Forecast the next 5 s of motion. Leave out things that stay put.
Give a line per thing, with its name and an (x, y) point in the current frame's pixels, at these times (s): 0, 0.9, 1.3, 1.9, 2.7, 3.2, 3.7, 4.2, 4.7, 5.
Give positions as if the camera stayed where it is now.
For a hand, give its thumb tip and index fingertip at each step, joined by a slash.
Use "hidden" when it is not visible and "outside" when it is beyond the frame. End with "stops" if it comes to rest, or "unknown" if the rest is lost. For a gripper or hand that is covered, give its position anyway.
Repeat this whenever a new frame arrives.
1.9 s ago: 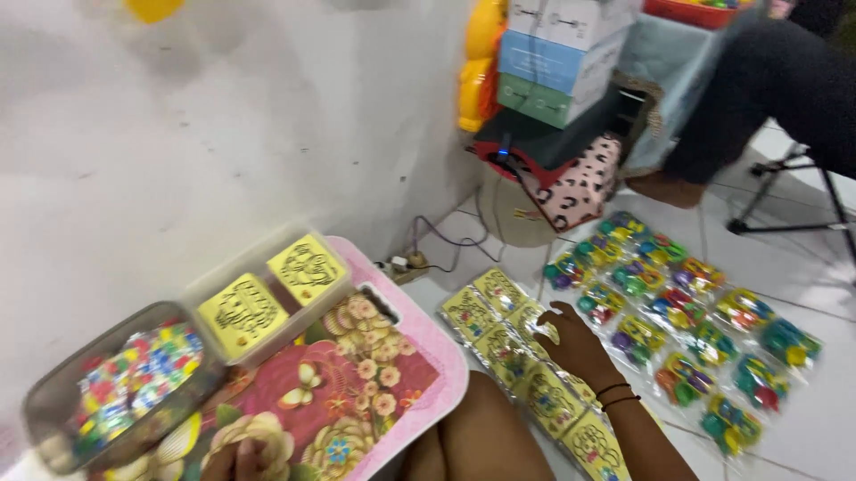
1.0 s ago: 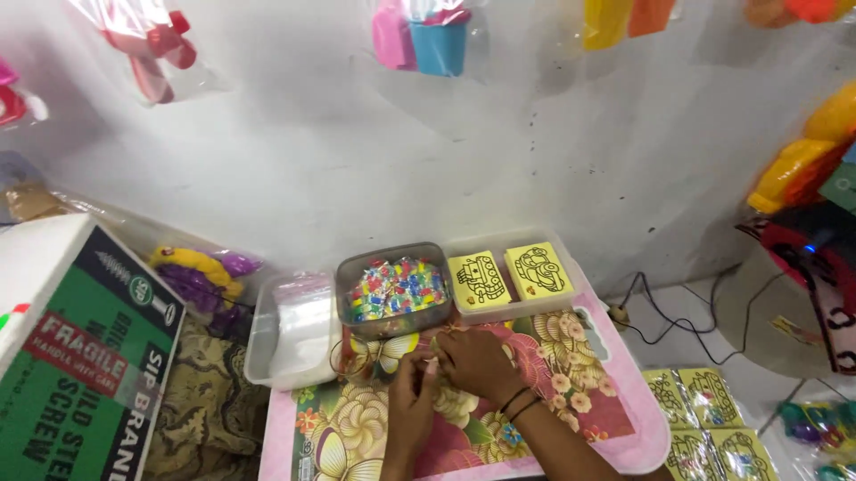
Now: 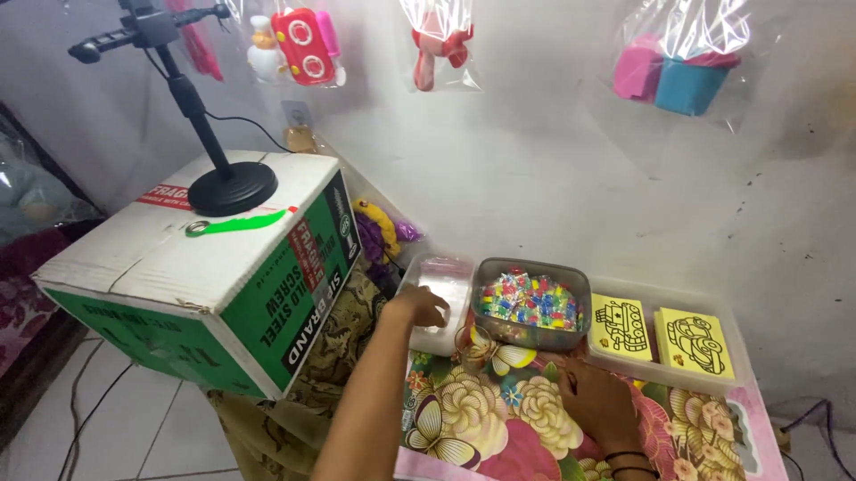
clear plastic bag: (443, 291) (470, 274) (576, 371) (568, 406) (576, 386) (571, 385) stops
left hand: (444, 324)/(447, 310) (453, 269)/(473, 266) (550, 344)/(591, 348) (533, 402)/(564, 407) (543, 385)/(550, 382) (533, 378)/(521, 394) (535, 378)/(533, 389) stops
right hand: (565, 380)/(563, 370) (566, 376)/(576, 384) (600, 375)/(596, 386) (595, 383)/(586, 377) (619, 372)/(613, 368) (619, 376)/(610, 375) (628, 378)/(610, 373) (629, 378)/(604, 373) (622, 384)/(600, 364) (622, 382)/(604, 360)

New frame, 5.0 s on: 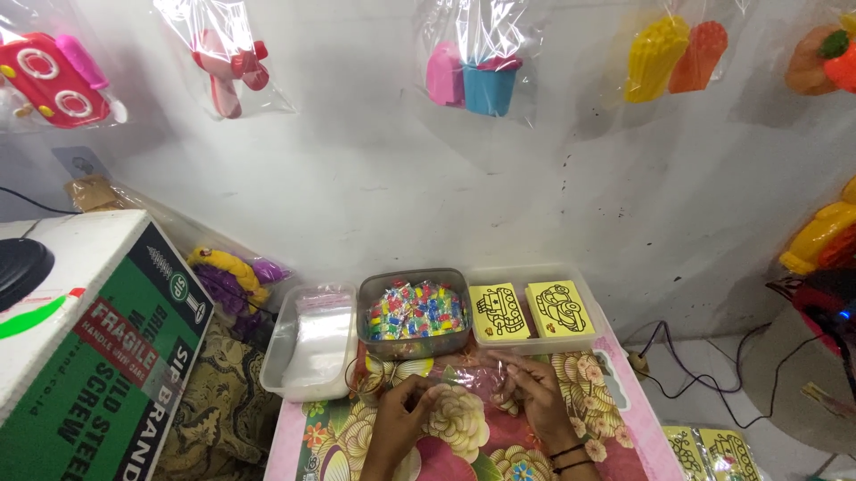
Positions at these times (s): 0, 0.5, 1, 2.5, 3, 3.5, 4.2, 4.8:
left hand: (439, 390)/(439, 396) (432, 388)/(437, 402) (423, 382)/(429, 404) (434, 389)/(431, 401) stops
right hand: (510, 369)/(492, 351) (510, 373)/(492, 355) (513, 361)/(497, 357) (529, 359)/(515, 355) (547, 310)/(542, 300) (540, 322)/(536, 314) (504, 323)/(528, 327) (497, 320)/(524, 328)

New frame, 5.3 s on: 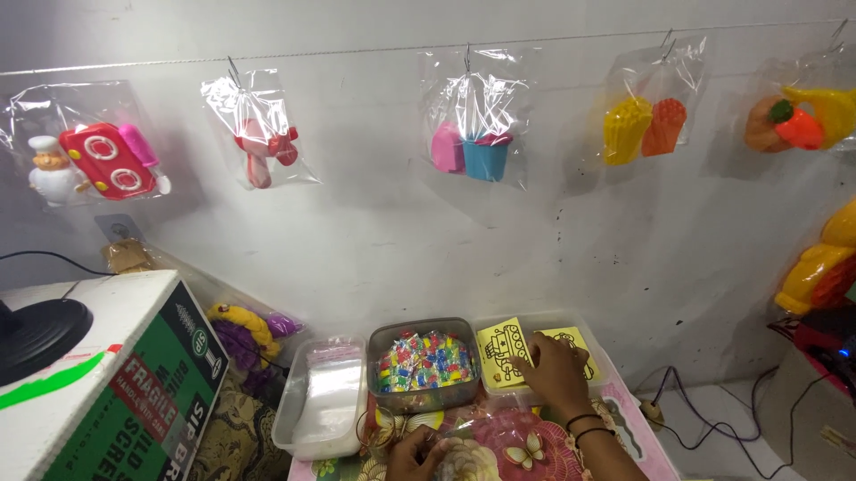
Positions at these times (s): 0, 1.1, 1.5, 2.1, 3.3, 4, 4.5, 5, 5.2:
clear plastic bag: (484, 428) (483, 427) (473, 421) (479, 426) (482, 438) (484, 436) (491, 432) (494, 442) (491, 442)
yellow tank picture card: (504, 353) (544, 401) (549, 401) (540, 408) (530, 414) (526, 417) (509, 425) (497, 437) (493, 438)
left hand: (450, 443)/(447, 448) (447, 439)/(445, 448) (441, 441)/(441, 448) (442, 440)/(444, 444) (448, 448)/(450, 452) (449, 446)/(452, 444) (446, 436)/(453, 441) (462, 459)/(460, 452) (456, 452)/(457, 443)
right hand: (515, 360)/(534, 363) (558, 418)/(580, 395) (563, 422)/(588, 408) (552, 427)/(575, 395) (542, 418)/(545, 404) (531, 430)/(544, 404) (538, 423)/(529, 416) (536, 428)/(527, 411) (529, 434)/(524, 414)

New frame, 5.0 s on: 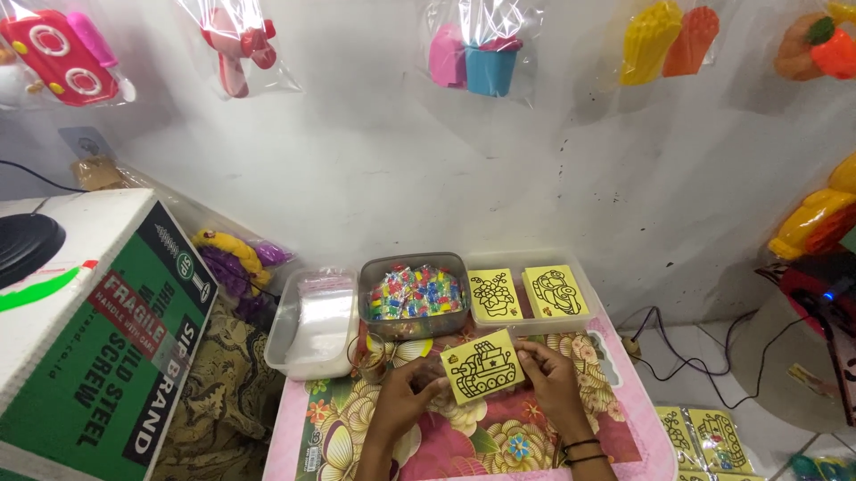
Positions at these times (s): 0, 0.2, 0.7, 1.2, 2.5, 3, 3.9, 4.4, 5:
yellow tank picture card: (481, 366) (478, 366) (471, 371) (466, 367) (455, 370) (452, 370) (461, 375) (460, 374) (448, 362)
left hand: (447, 385)/(445, 379) (442, 379)/(442, 371) (445, 382)/(443, 366) (441, 378)/(440, 369) (437, 376)/(436, 357) (432, 368)/(434, 354) (437, 375)/(439, 360) (440, 377)/(445, 366) (432, 368)/(437, 353)
right hand: (521, 358)/(512, 343) (513, 363)/(509, 346) (507, 371)/(505, 355) (504, 374)/(501, 349) (502, 378)/(494, 367) (504, 378)/(493, 369) (499, 385)/(496, 381) (499, 380)/(496, 375) (551, 345)/(540, 349)

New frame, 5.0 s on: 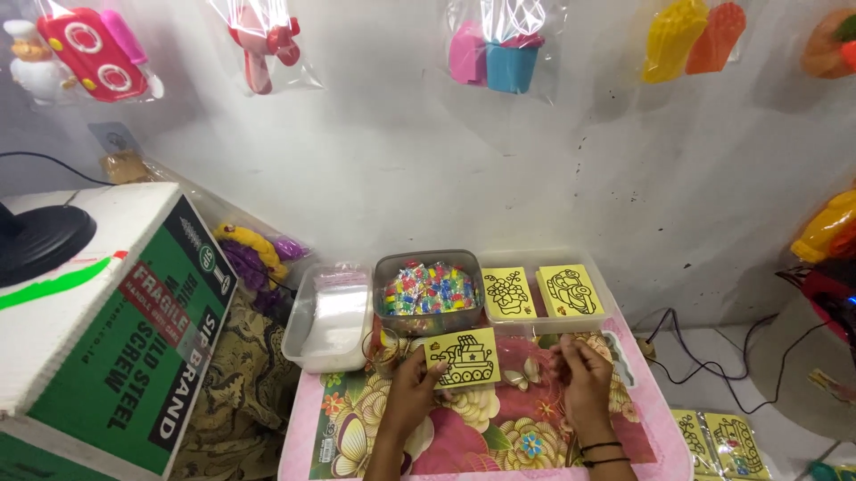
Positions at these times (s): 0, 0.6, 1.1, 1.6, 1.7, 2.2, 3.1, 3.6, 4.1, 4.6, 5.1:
clear plastic bag: (481, 358) (470, 357) (461, 353) (453, 361) (453, 361) (463, 357) (473, 352) (473, 352) (473, 356) (477, 367) (480, 374)
small multicoloured paint packet: hidden hidden hidden hidden (398, 276) (399, 277) (541, 333) (523, 344) (510, 349) (493, 354) (490, 366)
right hand: (564, 344)/(553, 348) (464, 296)/(454, 282) (407, 303)/(401, 296) (392, 308)/(391, 307) (394, 305)/(398, 308) (402, 291)/(397, 287) (540, 335)/(539, 327) (535, 343)/(526, 333) (515, 350)/(509, 339) (501, 361)/(511, 344) (495, 372)/(498, 360)

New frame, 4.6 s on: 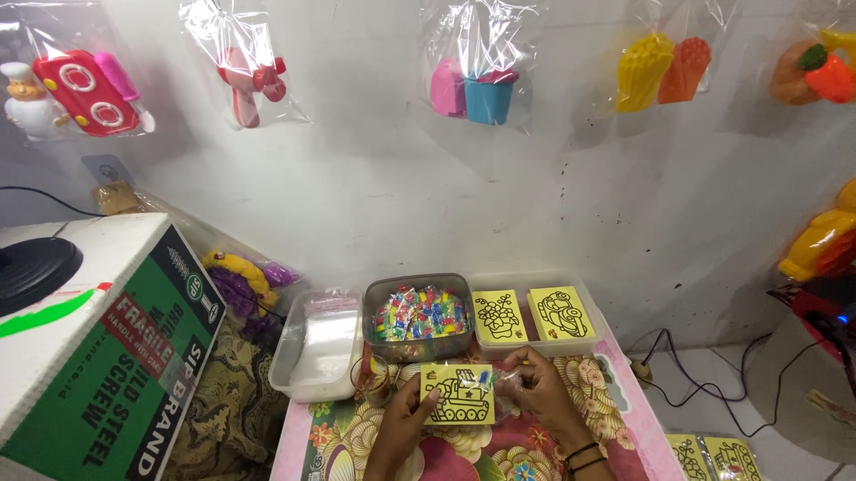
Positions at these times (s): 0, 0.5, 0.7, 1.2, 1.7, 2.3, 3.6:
clear plastic bag: (472, 393) (475, 400) (481, 404) stops
yellow tank picture card: (457, 394) (462, 400) (470, 404) stops
small multicoloured paint packet: (488, 378) (486, 391) (482, 392) (479, 400) (478, 403) (471, 393) (468, 393)
left hand: (436, 395)/(443, 379) (440, 399)/(449, 385) (450, 405)/(454, 392) (462, 424)/(457, 410) (456, 418)/(453, 400) (458, 413)/(453, 399) (456, 406)/(454, 407)
right hand: (496, 386)/(506, 368) (490, 397)/(494, 384) (491, 401)/(513, 402) (486, 408)/(511, 409) (483, 411)/(489, 401) (491, 398)/(491, 398) (486, 404)/(489, 403)

